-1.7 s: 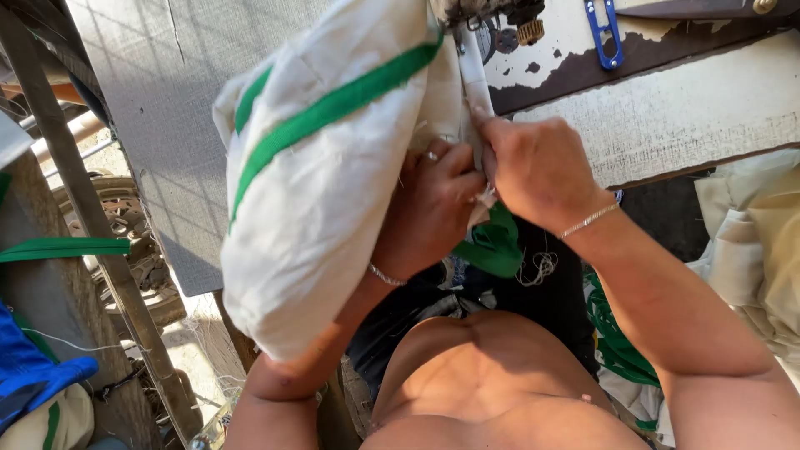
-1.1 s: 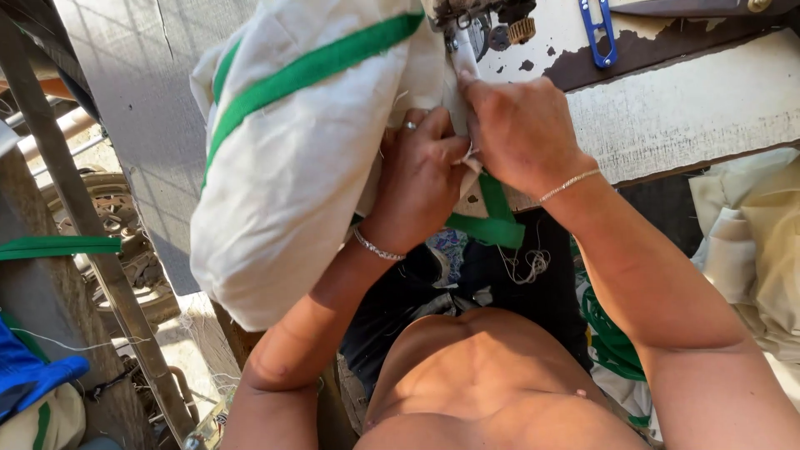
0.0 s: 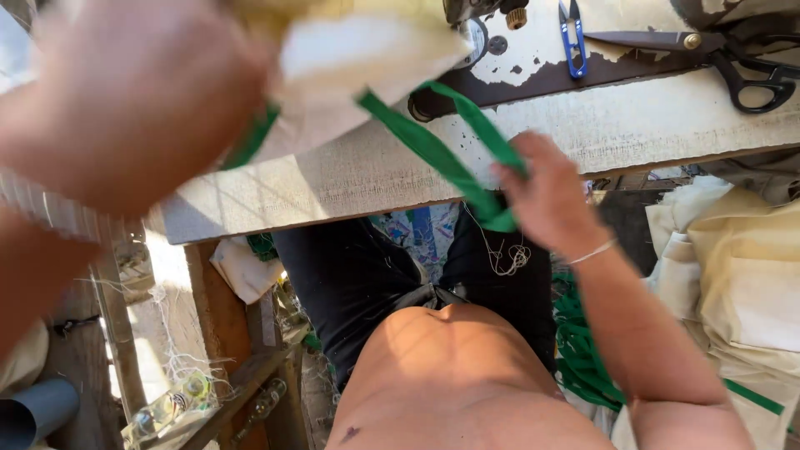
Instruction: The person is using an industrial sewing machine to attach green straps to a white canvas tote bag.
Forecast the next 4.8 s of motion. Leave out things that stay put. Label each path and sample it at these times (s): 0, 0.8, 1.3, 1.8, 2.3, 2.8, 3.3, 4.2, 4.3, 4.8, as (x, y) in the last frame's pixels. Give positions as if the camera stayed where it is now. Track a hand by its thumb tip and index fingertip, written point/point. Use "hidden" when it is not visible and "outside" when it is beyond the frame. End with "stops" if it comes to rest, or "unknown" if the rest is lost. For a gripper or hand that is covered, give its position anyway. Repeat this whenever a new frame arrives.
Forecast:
white canvas tote bag with green straps: (350, 69) (364, 179) (354, 162) (345, 166) (354, 175) (365, 174) (323, 130) (345, 150) (344, 154) (339, 157)
left hand: (211, 117)/(228, 123) (364, 127)/(384, 124) (441, 148)/(450, 130) (373, 266)/(358, 292) (362, 226)/(336, 197) (388, 321)/(388, 212) (228, 157)/(246, 151) (442, 230)/(471, 199) (441, 225)/(472, 197) (445, 157)/(449, 156)
right hand: (498, 165)/(513, 161) (479, 225)/(487, 223) (490, 229)/(498, 203) (429, 239)/(399, 221) (472, 233)/(480, 214) (503, 286)/(504, 285) (434, 283)/(432, 287) (472, 297)/(465, 288) (469, 292)/(457, 285) (478, 151)/(480, 118)

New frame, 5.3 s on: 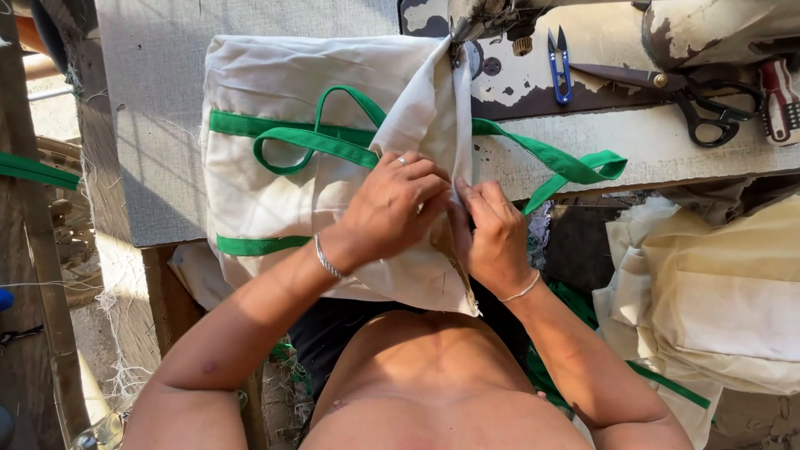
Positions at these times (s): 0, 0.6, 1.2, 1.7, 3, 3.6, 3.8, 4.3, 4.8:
white canvas tote bag with green straps: (340, 169) (335, 168) (339, 169) (339, 165) (351, 161) (359, 153) (367, 150) (366, 140) (356, 145)
left hand: (446, 201)/(444, 203) (458, 182)/(447, 173) (462, 192)/(452, 176) (443, 219)/(454, 190) (466, 209)/(466, 187) (454, 201)/(468, 153) (456, 195)/(469, 147) (454, 162)/(473, 125) (447, 175)/(466, 128)
right hand: (453, 203)/(453, 191) (515, 119)/(515, 105) (457, 175)/(451, 171) (464, 174)/(442, 167) (474, 189)/(462, 188) (481, 195)/(461, 180) (481, 190)/(462, 176) (477, 165)/(459, 158) (479, 159)/(458, 159)

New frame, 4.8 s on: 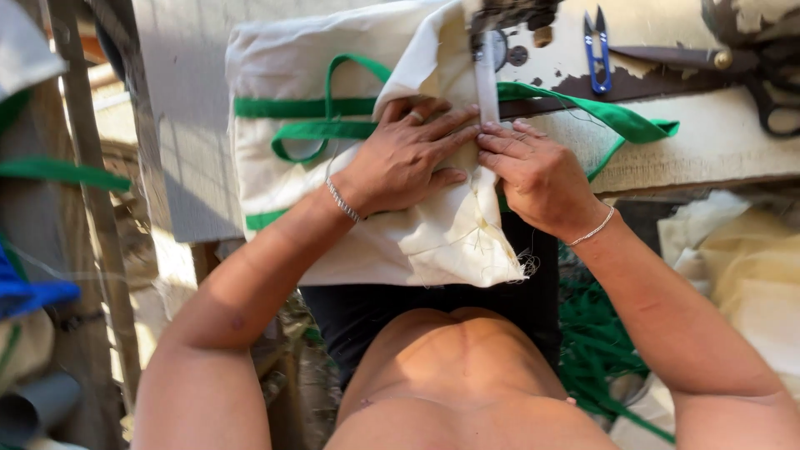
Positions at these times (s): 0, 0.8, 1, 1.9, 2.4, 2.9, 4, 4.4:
white canvas tote bag with green straps: (369, 150) (349, 131) (366, 121) (382, 159) (328, 217) (328, 204) (363, 160) (363, 159)
green fabric zipper panel: hidden hidden hidden (286, 250) (302, 240) (366, 200) (465, 175) (485, 175)
left hand: (464, 177)/(484, 127) (147, 317)/(164, 315) (271, 310)/(277, 306) (294, 288)/(285, 282) (276, 373)/(283, 366) (327, 277)/(350, 265) (443, 67)/(459, 58) (482, 143)/(467, 105)
right hand: (499, 160)/(476, 160) (456, 151)/(427, 144) (464, 157)/(450, 146) (472, 197)/(466, 183) (452, 217)/(431, 204) (487, 282)/(466, 253) (476, 210)/(469, 202) (513, 133)/(517, 130)

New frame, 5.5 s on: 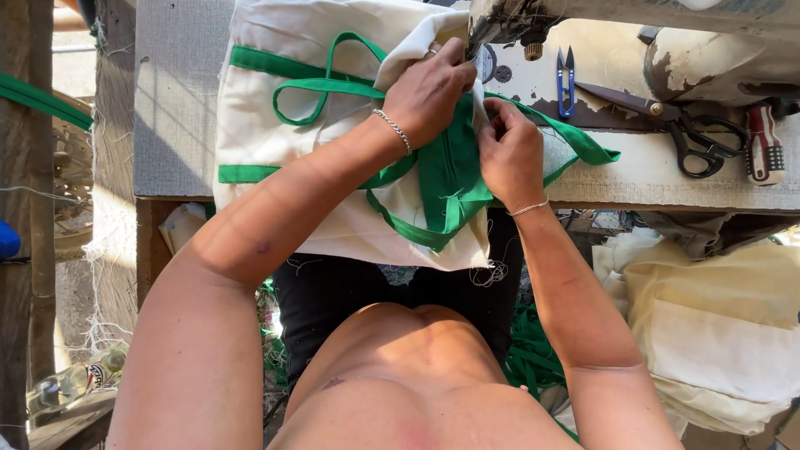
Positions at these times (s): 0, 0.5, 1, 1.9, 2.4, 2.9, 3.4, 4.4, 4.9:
white canvas tote bag with green straps: (350, 131) (346, 134) (343, 136) (342, 137) (349, 124) (353, 119) (355, 120) (364, 121) (366, 118)
green fabric zipper panel: (448, 169) (446, 168) (447, 161) (445, 159) (445, 155) (444, 158) (442, 156) (452, 138) (456, 117)
left hand: (462, 84)/(459, 88) (460, 117)/(451, 100) (456, 73)/(451, 64) (461, 80)/(447, 77) (455, 128)/(460, 100) (452, 133)/(466, 102) (453, 129)/(465, 99) (460, 117)/(470, 93) (474, 189)/(452, 165)
right hand: (476, 114)/(477, 110) (482, 134)/(482, 103) (486, 131)/(482, 98) (480, 134)/(469, 104) (476, 135)/(466, 112) (486, 127)/(475, 100) (475, 141)/(468, 113) (515, 81)/(536, 77) (506, 200)/(510, 196)

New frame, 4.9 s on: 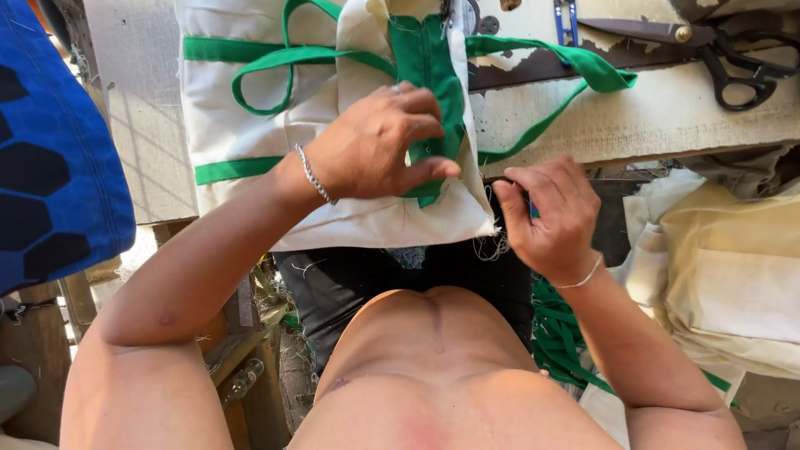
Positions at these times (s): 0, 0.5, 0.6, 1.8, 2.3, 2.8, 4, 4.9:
white canvas tote bag with green straps: (328, 112) (332, 112) (331, 109) (323, 134) (322, 134) (326, 132) (311, 141) (319, 130)
green fabric zipper panel: (428, 94) (428, 102) (427, 99) (443, 134) (438, 147) (437, 127) (434, 133) (432, 119)
left hand: (457, 173)/(434, 146) (428, 203)/(439, 173) (431, 205)/(445, 171) (488, 269)/(494, 280) (443, 218)/(449, 189) (429, 225)/(454, 205) (444, 215)/(429, 206) (445, 168)/(461, 133)
right hand: (496, 180)/(501, 174) (493, 202)/(464, 209) (507, 194)/(465, 210) (450, 222)/(452, 218) (478, 206)/(451, 209) (460, 224)/(468, 195) (446, 211)/(436, 195) (453, 216)/(436, 202)

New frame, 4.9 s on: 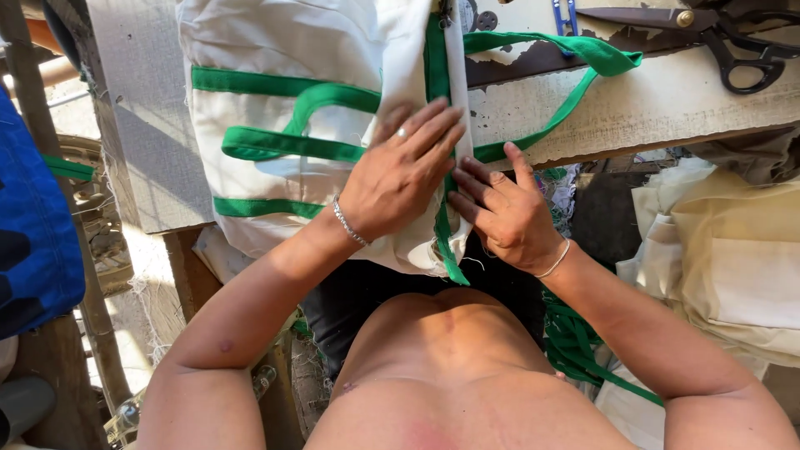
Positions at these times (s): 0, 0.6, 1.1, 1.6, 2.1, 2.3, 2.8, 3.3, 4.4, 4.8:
white canvas tote bag with green straps: (328, 127) (328, 126) (328, 125) (333, 119) (338, 110) (342, 92) (340, 84) (328, 42) outside (328, 14)
green fabric zipper panel: (440, 112) (443, 121) (445, 123) (450, 123) (446, 121) (443, 103) (444, 89) (441, 55) (448, 29) (440, 40)
left hand: (455, 161)/(470, 125) (444, 211)/(471, 175) (446, 210)/(461, 191) (446, 213)/(469, 162) (443, 212)/(467, 162) (441, 189)/(464, 142) (433, 184)/(461, 140) (428, 118)/(452, 83) (405, 41)/outside (353, 194)/(343, 186)
right hand: (464, 209)/(446, 196) (473, 213)/(447, 200) (473, 215)/(449, 203) (480, 218)/(456, 205) (481, 219)/(458, 203) (479, 199)/(456, 183) (475, 194)/(456, 179) (463, 129)/(451, 122) (462, 70)/(462, 73) (456, 70)/(445, 47)

